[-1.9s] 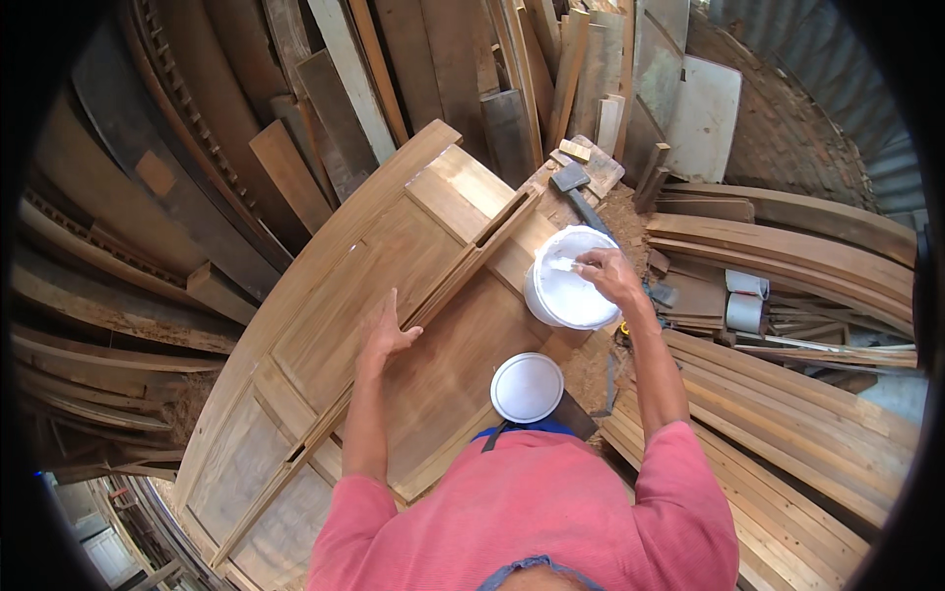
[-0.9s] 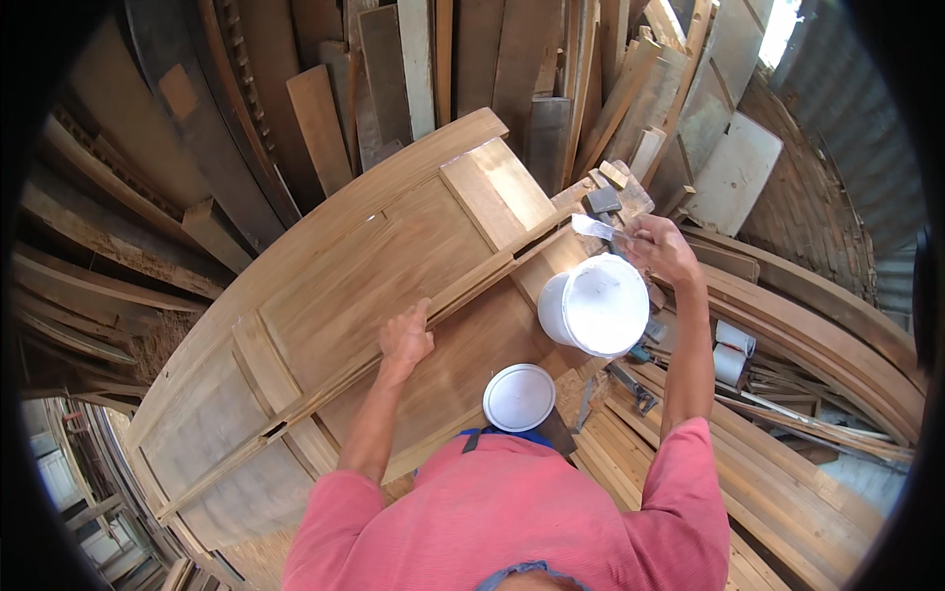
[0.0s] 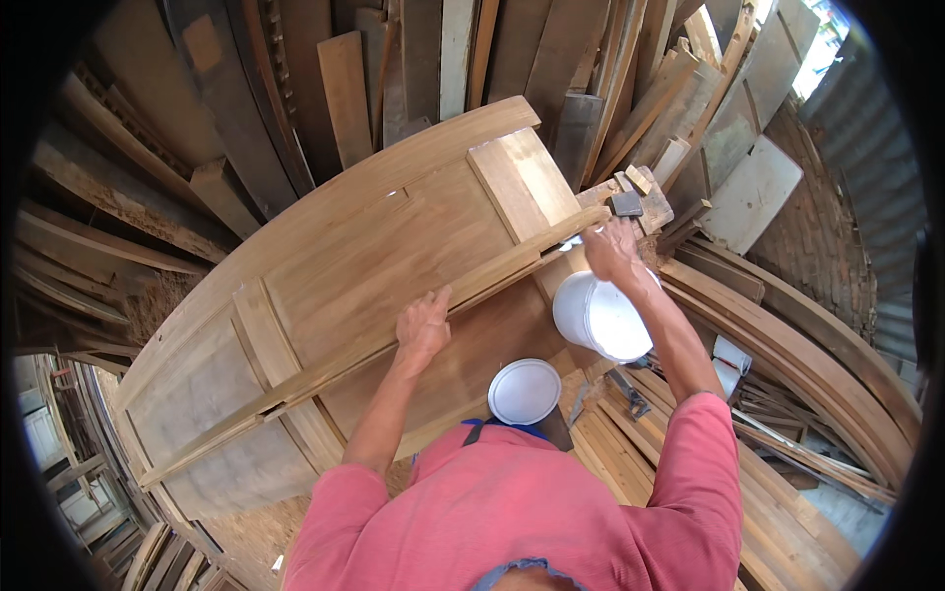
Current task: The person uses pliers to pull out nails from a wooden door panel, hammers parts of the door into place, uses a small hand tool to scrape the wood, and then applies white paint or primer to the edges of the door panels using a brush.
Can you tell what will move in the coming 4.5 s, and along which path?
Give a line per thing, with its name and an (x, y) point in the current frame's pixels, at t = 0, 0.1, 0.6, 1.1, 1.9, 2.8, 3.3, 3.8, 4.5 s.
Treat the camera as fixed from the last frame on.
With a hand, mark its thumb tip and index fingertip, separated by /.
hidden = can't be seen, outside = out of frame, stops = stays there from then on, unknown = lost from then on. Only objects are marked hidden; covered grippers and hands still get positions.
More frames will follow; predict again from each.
small flat glue applicator: (579, 239) (562, 249) (576, 231) (574, 226) (643, 269) (604, 296) (622, 304) (675, 277) (568, 237)
right hand: (595, 245)/(592, 242) (580, 252)/(578, 251) (596, 222)/(597, 219) (595, 225)/(595, 221) (667, 287)/(664, 273) (615, 303)/(609, 294) (640, 320)/(636, 305) (694, 299)/(691, 286) (586, 240)/(584, 234)

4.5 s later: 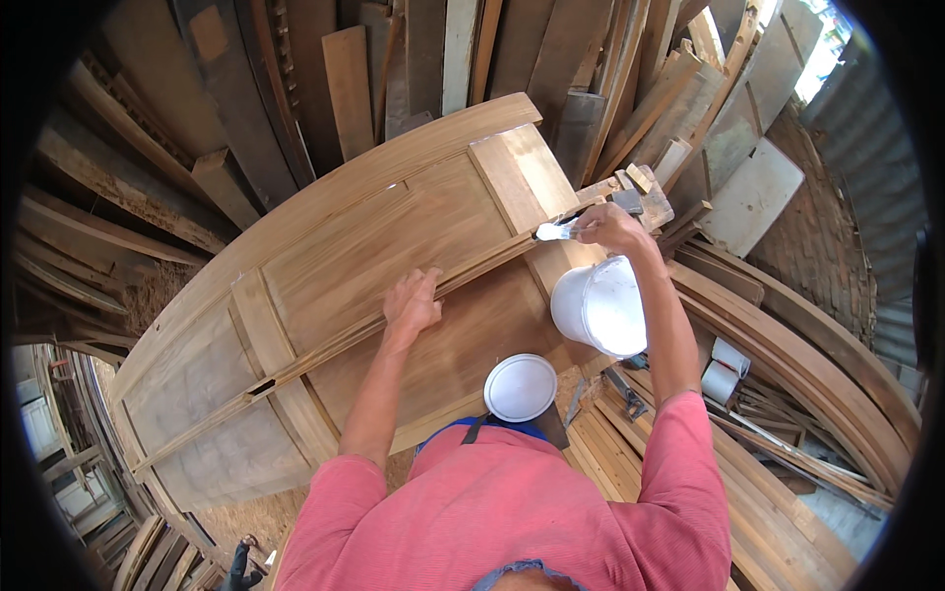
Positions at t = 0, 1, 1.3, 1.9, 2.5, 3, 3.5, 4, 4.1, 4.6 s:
long wooden door stile with mortise slots: (369, 327) (349, 342) (326, 353) (323, 357) (345, 340) (359, 330) (368, 331) stops
left hand: (438, 306)/(436, 275) (438, 302)/(437, 278) (451, 301)/(448, 278) (457, 304)/(448, 274) (440, 303)/(440, 273) (438, 305)/(436, 275) stops
right hand: (582, 234)/(580, 228) (569, 209)/(572, 207) (572, 219)/(578, 210) (577, 209)/(585, 201) (571, 220)/(581, 216) (588, 204)/(591, 200) (602, 204)/(605, 200) (598, 211)/(604, 208) (599, 212)/(601, 208) (583, 219)/(585, 214)

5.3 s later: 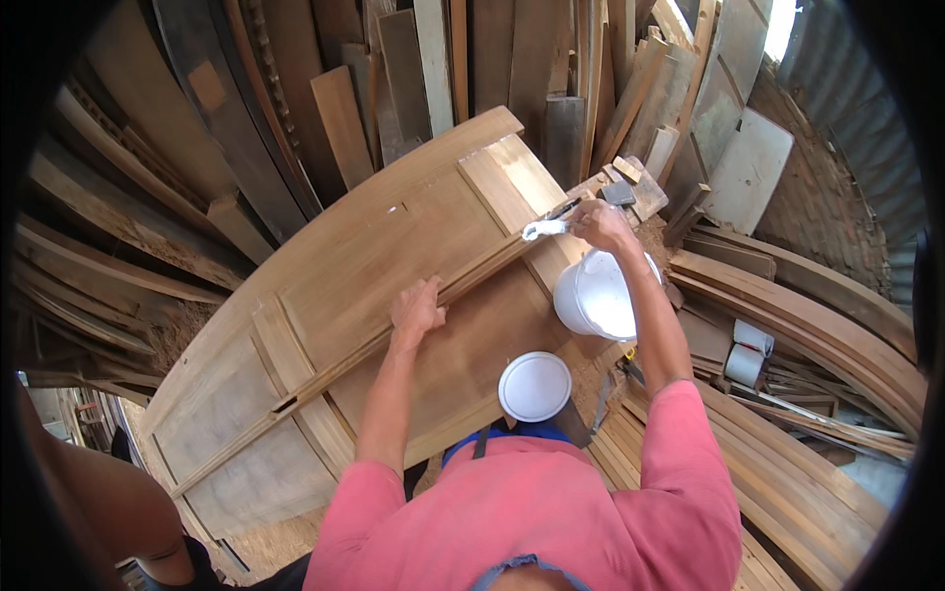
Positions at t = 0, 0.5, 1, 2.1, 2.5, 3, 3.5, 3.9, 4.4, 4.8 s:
long wooden door stile with mortise slots: (378, 338) (374, 338) (371, 339) (369, 335) (363, 351) (374, 348) (377, 343) (380, 350) (376, 347) (370, 345)
small flat glue applicator: (555, 226) (578, 215) (544, 224) (533, 211) (567, 200) (557, 213) (568, 209) (569, 225) (553, 220) (556, 220)
left hand: (442, 310)/(438, 283) (443, 307)/(436, 279) (440, 300)/(430, 267) (438, 295)/(428, 262) (439, 307)/(434, 283) (445, 310)/(439, 283) (444, 311)/(439, 284) (445, 317)/(447, 301) (444, 312)/(441, 285) (444, 311)/(439, 284)
right hand: (582, 227)/(582, 221) (592, 221)/(594, 215) (562, 235)/(568, 229) (554, 220)/(559, 213) (590, 193)/(591, 188) (577, 191)/(575, 188) (586, 193)/(587, 189) (588, 217)/(591, 211) (572, 211)/(573, 206) (578, 206)/(579, 201)

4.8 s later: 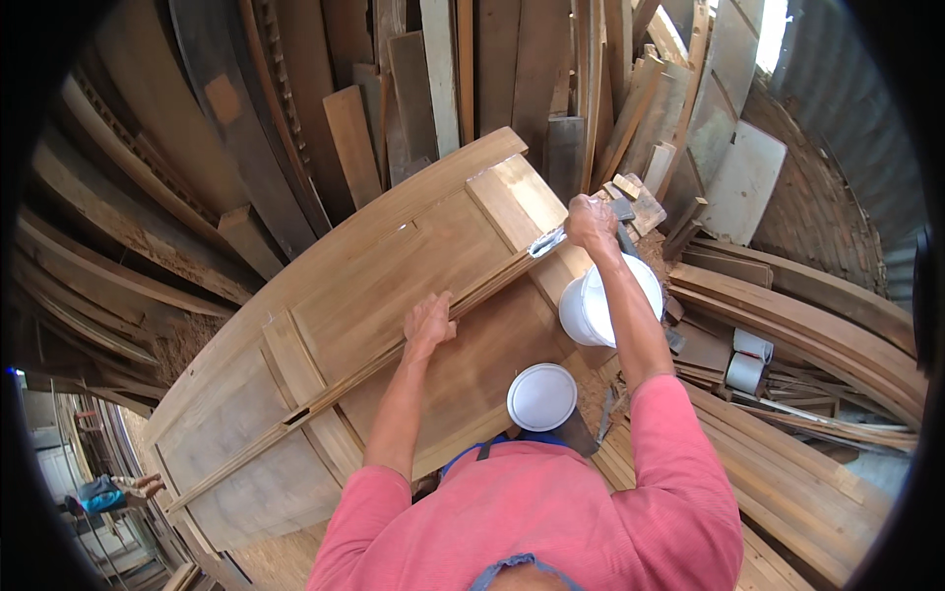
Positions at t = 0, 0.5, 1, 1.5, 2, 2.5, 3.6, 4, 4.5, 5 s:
long wooden door stile with mortise slots: (381, 359) (360, 370) (360, 375) (332, 394) (333, 386) stops
small flat glue applicator: (558, 235) (569, 224) (569, 217) (538, 209) (514, 274) (520, 267) (502, 282) (527, 267) (517, 275) (531, 269)
left hand: (453, 325)/(447, 299) (457, 321)/(453, 298) (456, 314)/(457, 304) (394, 355)/(392, 332) (386, 361)/(381, 339) stops
right hand: (578, 221)/(579, 215) (584, 223)/(589, 219) (587, 221)/(592, 218) (560, 236)/(557, 224) (516, 301)/(522, 282) (532, 290)/(537, 281) (512, 297)/(506, 293) (528, 290)/(533, 276) (528, 296)/(532, 284) (540, 289)/(533, 300)

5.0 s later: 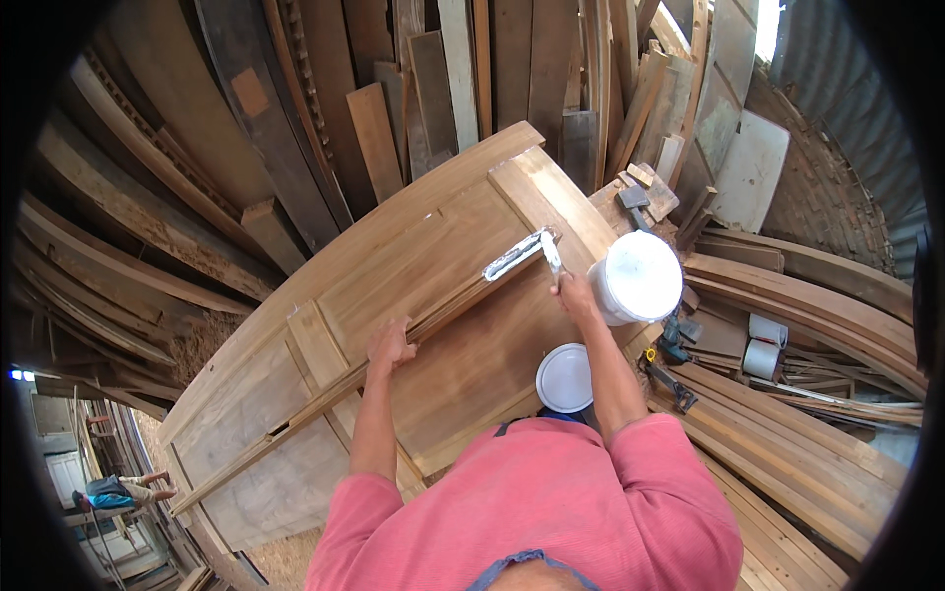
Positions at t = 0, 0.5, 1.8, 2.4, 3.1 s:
small flat glue applicator: (552, 256) (532, 264) (545, 267) (523, 268) (658, 275)
right hand: (562, 274)/(556, 285) (550, 279)/(546, 292) (566, 270)/(566, 272) (543, 267)/(542, 260) (667, 281)/(666, 275)

